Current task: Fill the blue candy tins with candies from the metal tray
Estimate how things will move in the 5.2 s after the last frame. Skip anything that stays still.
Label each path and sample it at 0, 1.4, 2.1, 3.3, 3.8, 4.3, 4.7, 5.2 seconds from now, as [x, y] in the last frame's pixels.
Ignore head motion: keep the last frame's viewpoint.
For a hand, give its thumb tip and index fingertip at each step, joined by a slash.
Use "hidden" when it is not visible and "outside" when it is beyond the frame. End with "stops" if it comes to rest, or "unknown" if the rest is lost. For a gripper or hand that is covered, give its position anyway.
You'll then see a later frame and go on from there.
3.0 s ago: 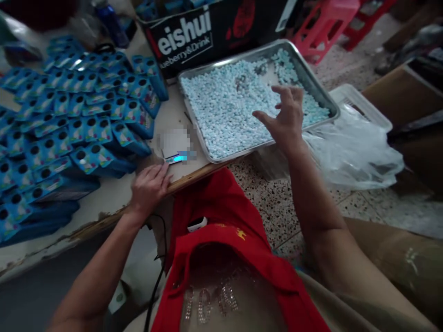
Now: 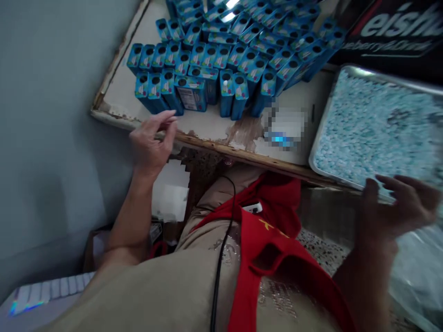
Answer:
blue candy tin: [265, 91] [265, 91] [262, 87] [293, 107] [292, 109] [295, 109] [381, 96] [373, 89]
left hand: [172, 123]/[171, 115] [246, 109]/[239, 84] [261, 91]/[265, 90] [256, 121]/[257, 108] [264, 110]/[279, 107] [275, 123]/[281, 101] [356, 82]/[375, 90] [343, 95]/[360, 86]
right hand: [356, 175]/[365, 178] [293, 118]/[290, 114] [328, 108]/[322, 107] [363, 118]/[371, 128] unknown

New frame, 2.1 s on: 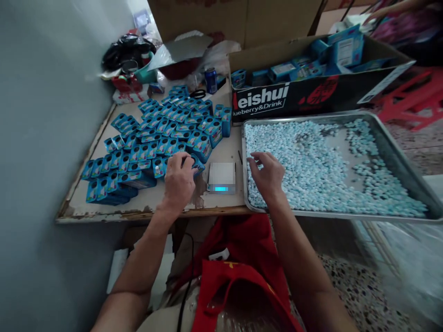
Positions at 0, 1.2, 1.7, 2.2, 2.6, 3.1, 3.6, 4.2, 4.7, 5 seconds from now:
blue candy tin: [193, 163] [228, 163] [231, 163] [229, 165] [269, 150] [261, 148] [233, 149] [228, 164] stops
left hand: [192, 167]/[195, 165] [205, 182]/[203, 171] [213, 167]/[224, 161] [224, 176]/[220, 160] [253, 142]/[268, 143] [251, 151]/[257, 145] [229, 158]/[222, 147] [228, 198]/[215, 163] [214, 195]/[202, 167] [207, 192]/[202, 172]
right hand: [251, 158]/[248, 157] [286, 153]/[294, 159] unknown

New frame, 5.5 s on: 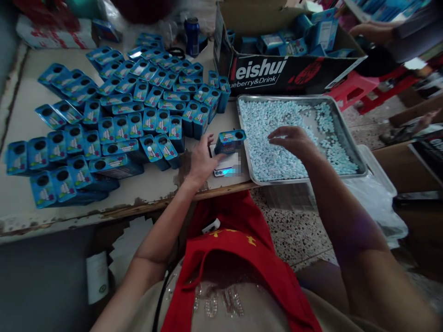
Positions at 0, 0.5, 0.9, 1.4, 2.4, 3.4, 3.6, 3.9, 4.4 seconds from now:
blue candy tin: [229, 141] [270, 128] [268, 132] [260, 128] [223, 144] [232, 146] [232, 146] [229, 145] [236, 137]
left hand: [222, 156]/[213, 136] [253, 131]/[265, 117] [253, 132]/[266, 123] [250, 129]/[258, 122] [225, 154]/[216, 140] [217, 147]/[214, 132] [218, 150]/[212, 130] [228, 152]/[225, 138] [228, 147]/[240, 137]
right hand: [266, 141]/[271, 138] [271, 125]/[265, 134] [281, 124]/[271, 132] [280, 126]/[272, 127] [262, 136]/[263, 136] [313, 110]/[305, 104] [314, 102]/[309, 101] [273, 132]/[270, 127] [251, 149]/[248, 139]

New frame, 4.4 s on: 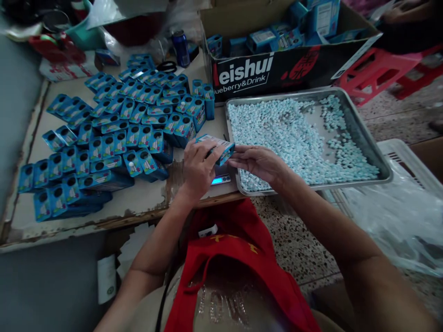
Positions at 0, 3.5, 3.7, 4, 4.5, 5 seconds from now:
blue candy tin: [215, 149] hidden [20, 220] stops
blue candy tin: [185, 130] [185, 130] [185, 130] [185, 130] [207, 159] [206, 157]
right hand: [237, 159]/[232, 149] [258, 151]/[259, 148] [251, 134]/[250, 134] [236, 131]/[236, 136] [238, 132]/[234, 141] [250, 161]/[253, 162]

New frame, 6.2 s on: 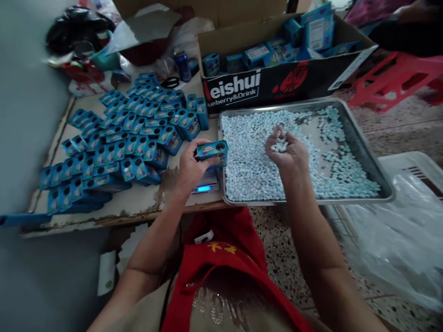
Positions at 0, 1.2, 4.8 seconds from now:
blue candy tin: [24, 219] [24, 219] outside
blue candy tin: [211, 152] [209, 168] [209, 168]
left hand: [219, 159]/[210, 145] [181, 189]/[177, 179] [40, 215]/[26, 218]
right hand: [277, 121]/[279, 128] [231, 153]/[230, 154] unknown

